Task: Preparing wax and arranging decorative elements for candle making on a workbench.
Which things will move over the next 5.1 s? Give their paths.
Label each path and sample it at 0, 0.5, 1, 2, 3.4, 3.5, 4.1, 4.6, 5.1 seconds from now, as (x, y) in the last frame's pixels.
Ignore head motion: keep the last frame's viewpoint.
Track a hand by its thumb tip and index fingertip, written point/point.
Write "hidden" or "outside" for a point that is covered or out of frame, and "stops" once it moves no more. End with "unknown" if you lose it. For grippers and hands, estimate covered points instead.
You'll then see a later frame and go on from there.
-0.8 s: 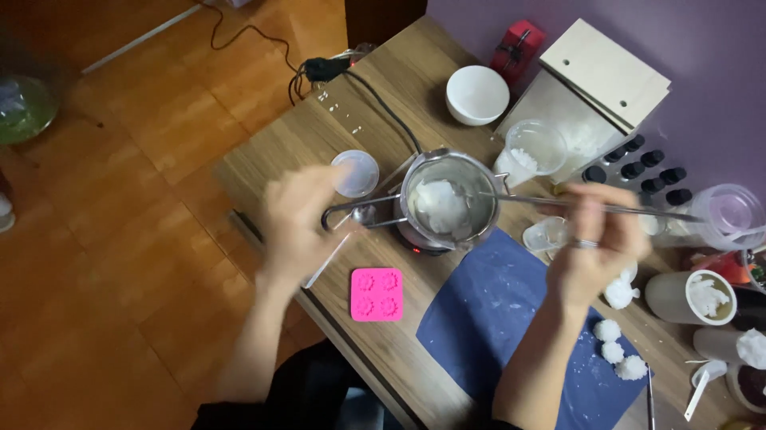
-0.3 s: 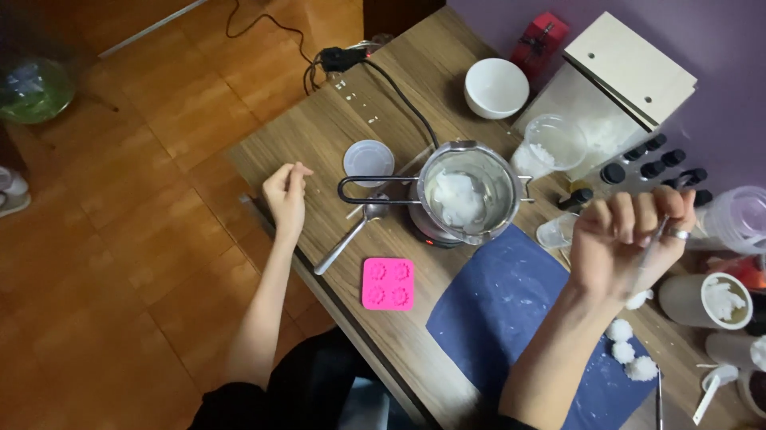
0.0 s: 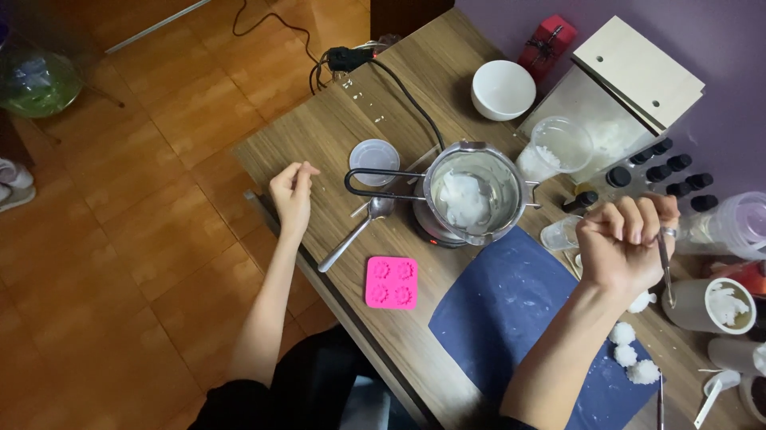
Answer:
thin metal stirring spatula: (664, 256) (669, 247) (565, 198) (701, 275) (606, 193) (574, 195) (543, 190) (517, 189) (527, 192)
left hand: (305, 163)/(318, 177) (308, 163)/(319, 179) (311, 166)/(322, 177) (313, 162)/(326, 178) (318, 165)/(329, 180) (319, 166)/(330, 181) (318, 167)/(330, 177) (391, 188)/(380, 141) (415, 221)/(413, 175)
right hand: (670, 201)/(671, 225) (665, 207)/(671, 218) (575, 181)/(564, 201) (741, 231)/(703, 262) (622, 173)/(577, 201) (593, 172)/(557, 204) (537, 168)/(514, 201) (513, 171)/(503, 192) (527, 177)/(517, 195)

